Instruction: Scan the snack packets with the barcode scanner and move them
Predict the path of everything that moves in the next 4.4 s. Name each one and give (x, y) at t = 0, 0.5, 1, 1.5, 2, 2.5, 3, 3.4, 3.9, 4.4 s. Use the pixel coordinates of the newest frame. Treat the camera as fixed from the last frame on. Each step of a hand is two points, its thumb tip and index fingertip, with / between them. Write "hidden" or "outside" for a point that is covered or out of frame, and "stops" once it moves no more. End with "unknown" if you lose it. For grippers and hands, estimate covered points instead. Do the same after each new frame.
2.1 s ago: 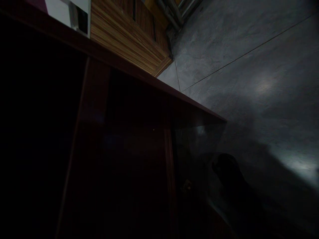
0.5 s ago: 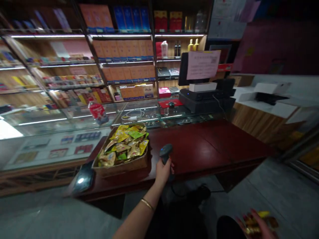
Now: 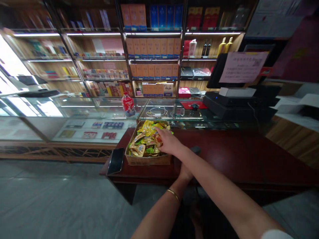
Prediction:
black barcode scanner: (193, 155) (189, 154) (229, 157) (215, 159) (208, 156) (208, 156) (211, 155) stops
black smartphone: (116, 161) (116, 161) (116, 161) (116, 161) (116, 161) (118, 157) (124, 179) (188, 189) (193, 190) (195, 189)
gold snack packet: (159, 140) (168, 147) stops
right hand: (159, 148)/(154, 129) (198, 162)/(201, 152) (225, 165)/(227, 155) (218, 164)/(217, 159) (207, 159)/(210, 151) (211, 166)/(213, 156) (199, 205)/(195, 192) (193, 199)/(185, 183) (201, 192)/(190, 186) (202, 192)/(194, 183)

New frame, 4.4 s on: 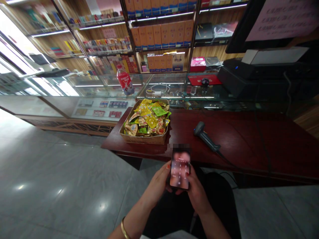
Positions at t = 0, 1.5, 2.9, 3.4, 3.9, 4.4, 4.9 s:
black barcode scanner: (205, 136) (205, 136) (203, 137) (205, 133) (206, 134) (218, 138) (234, 142)
black smartphone: (180, 168) (163, 167) hidden (113, 135) stops
yellow snack packet: (152, 121) (152, 121) (152, 121) (150, 120) (149, 119) (149, 121) (166, 135)
left hand: (171, 166)/(176, 162) (156, 167)/(162, 164) unknown
right hand: (186, 171)/(182, 162) (186, 170)/(184, 162) (209, 144)/(216, 136) (204, 140)/(209, 134) (205, 142)/(209, 134) unknown

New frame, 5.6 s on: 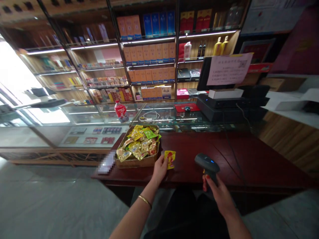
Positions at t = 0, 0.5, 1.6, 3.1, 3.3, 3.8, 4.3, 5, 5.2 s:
black barcode scanner: (208, 168) (202, 172) (202, 177) (195, 178) (192, 176) (193, 176) (210, 179) (206, 179) (202, 180)
yellow snack packet: (170, 159) (172, 154) hidden (171, 152) (171, 153) (171, 152) (203, 152) (219, 146) (219, 146)
left hand: (169, 156)/(169, 157) (175, 160)/(171, 151) unknown
right hand: (207, 175)/(204, 176) (201, 179)/(200, 184) (197, 185)/(198, 183) (192, 185)/(192, 187) (190, 183)/(190, 185) (190, 184)/(192, 184) (206, 187)/(206, 187) (203, 188)/(203, 189) (198, 190)/(199, 191)

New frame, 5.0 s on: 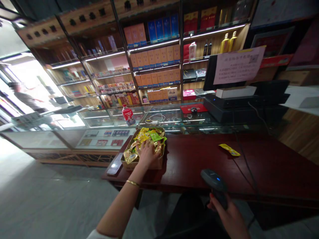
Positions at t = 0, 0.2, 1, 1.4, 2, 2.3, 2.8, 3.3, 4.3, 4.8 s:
black barcode scanner: (216, 186) (211, 187) (214, 188) (203, 190) (197, 189) (199, 188) (221, 192) (218, 193) (203, 193) (206, 189)
gold snack packet: (158, 147) (158, 148) (183, 165) (180, 164) (181, 169) (181, 168) (219, 157) (231, 154) stops
gold snack packet: hidden hidden (147, 155) (147, 155) (147, 155) (147, 155) (147, 155) (147, 155) (146, 155) (171, 158)
left hand: (159, 152)/(156, 146) (159, 154)/(159, 147) (174, 170)/(181, 168) (177, 168)/(178, 159) (176, 171)/(180, 164) (176, 170)/(180, 162) (216, 158)/(217, 154) (187, 155)/(191, 147) (149, 156)/(141, 149) (171, 166)/(168, 155)
right hand: (212, 195)/(212, 196) (206, 197)/(208, 198) (210, 199)/(211, 200) (200, 199)/(203, 199) (195, 197)/(196, 199) (197, 197)/(200, 199) (217, 200)/(218, 206) (214, 202)/(216, 207) (200, 202)/(202, 202) (202, 199)/(205, 204)

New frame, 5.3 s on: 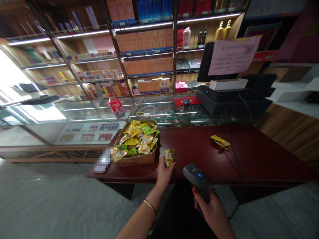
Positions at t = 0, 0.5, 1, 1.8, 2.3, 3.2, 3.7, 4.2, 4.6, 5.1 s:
black barcode scanner: (197, 181) (195, 179) (195, 180) (189, 175) (185, 171) (185, 170) (186, 171) (186, 170) (195, 173) (198, 177)
gold snack packet: (169, 157) (169, 158) (170, 157) (170, 158) (171, 158) (172, 158) (172, 159) (173, 159) (176, 162) (174, 156)
left hand: (174, 163)/(170, 155) (175, 164)/(170, 156) (174, 164)/(170, 157) (174, 164)/(171, 157) (176, 165)/(172, 157) (175, 165)/(172, 152) (176, 166)/(172, 153) (176, 167)/(172, 152) (178, 171)/(176, 154) (176, 155)/(172, 149)
right hand: (194, 189)/(195, 198) (192, 188)/(193, 196) (192, 188)/(193, 196) (187, 184)/(187, 189) (182, 177)/(182, 180) (182, 178)/(183, 181) (183, 177)/(184, 182) (184, 177)/(185, 182) (191, 182)/(193, 180) (195, 184)/(197, 187)

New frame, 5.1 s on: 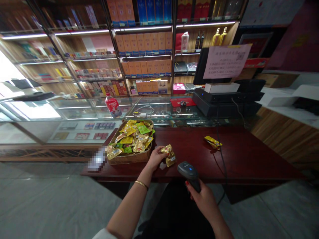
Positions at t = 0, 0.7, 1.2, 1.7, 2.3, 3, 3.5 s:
black barcode scanner: (190, 175) (196, 175) (210, 181) (199, 168) (190, 156) stops
gold snack packet: (168, 155) (182, 154) (209, 147) (211, 142) stops
gold snack packet: (142, 140) (142, 140) (142, 140) (142, 140) (142, 140) (135, 140) (162, 150)
left hand: (170, 155)/(167, 149) (183, 152)/(180, 150) (205, 141)/(203, 143) (190, 140)/(190, 134) (146, 145)/(137, 136) (141, 145)/(136, 139) (167, 155)/(161, 151)
right hand: (187, 182)/(189, 185) (193, 181)/(193, 184) (206, 186)/(205, 191) unknown

